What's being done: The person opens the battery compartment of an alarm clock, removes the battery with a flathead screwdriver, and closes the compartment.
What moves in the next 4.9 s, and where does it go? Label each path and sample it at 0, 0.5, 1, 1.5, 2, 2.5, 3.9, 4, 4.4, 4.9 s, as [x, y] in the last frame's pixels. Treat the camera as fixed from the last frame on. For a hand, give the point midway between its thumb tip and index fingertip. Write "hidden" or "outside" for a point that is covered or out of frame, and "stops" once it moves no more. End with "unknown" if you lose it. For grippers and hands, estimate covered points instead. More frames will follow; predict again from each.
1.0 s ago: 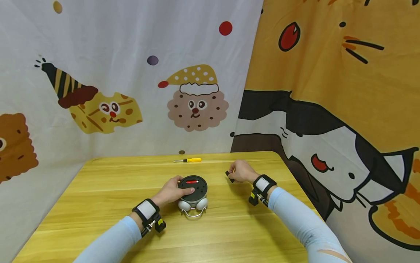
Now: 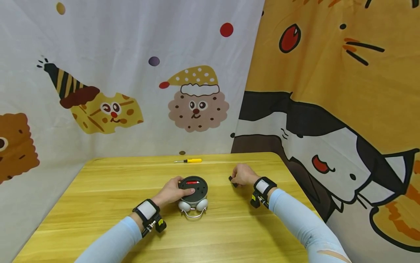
right hand: [235, 182] [238, 185] [237, 182] [233, 176] [226, 172] [215, 167] [203, 161] [203, 161] [200, 161] [195, 161]

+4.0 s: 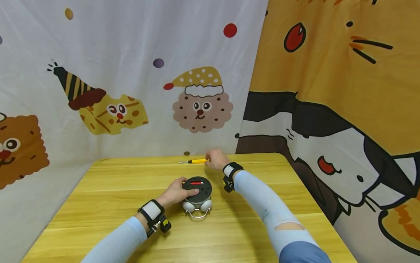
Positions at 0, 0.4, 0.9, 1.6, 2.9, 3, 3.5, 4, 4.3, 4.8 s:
yellow-handled screwdriver: [194, 161] [194, 161] [194, 162] [194, 162] [199, 165] [201, 165] [206, 165] [207, 164] [207, 163] [210, 158]
right hand: [207, 162] [204, 162] [199, 162] [202, 166] [206, 169] [207, 169] [213, 168] [213, 165] [213, 164] [215, 159]

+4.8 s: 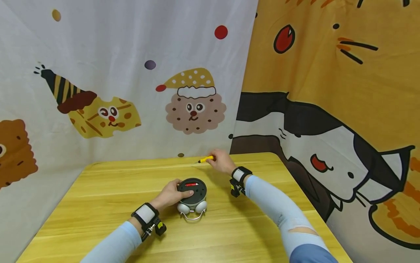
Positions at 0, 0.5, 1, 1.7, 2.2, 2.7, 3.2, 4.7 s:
yellow-handled screwdriver: [204, 159] [207, 160] [211, 159] [219, 162] [219, 161] [218, 161] [216, 161] [206, 171]
right hand: [209, 160] [208, 156] [210, 150] [215, 150] [219, 147] [219, 148] [221, 147] [208, 159]

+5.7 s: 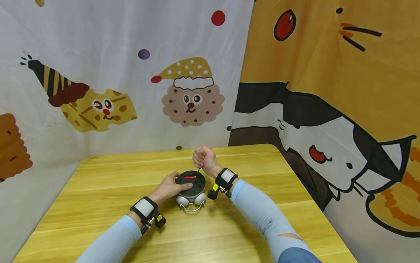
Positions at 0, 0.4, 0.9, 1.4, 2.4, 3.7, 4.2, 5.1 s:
yellow-handled screwdriver: [200, 166] [200, 166] [202, 166] [205, 166] [207, 164] [210, 161] [215, 158] [224, 157]
right hand: [202, 155] [201, 157] [205, 156] [210, 156] [213, 153] [215, 150] [219, 146] [221, 145]

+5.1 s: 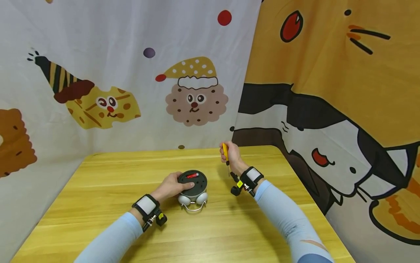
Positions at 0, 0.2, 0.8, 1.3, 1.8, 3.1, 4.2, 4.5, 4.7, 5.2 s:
yellow-handled screwdriver: [227, 158] [229, 159] [236, 158] [241, 163] [246, 170] [248, 177] stops
right hand: [224, 145] [224, 146] [234, 148] [240, 152] [242, 156] [245, 166] stops

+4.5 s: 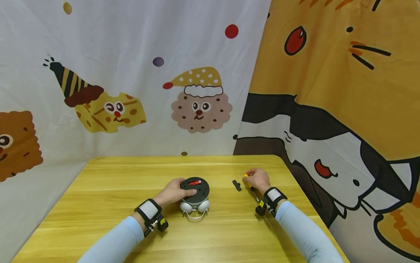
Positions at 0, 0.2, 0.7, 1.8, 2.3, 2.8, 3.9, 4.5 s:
right hand: [247, 178] [247, 178] [249, 177] [240, 171] [232, 170] [222, 170] [207, 182] [205, 184]

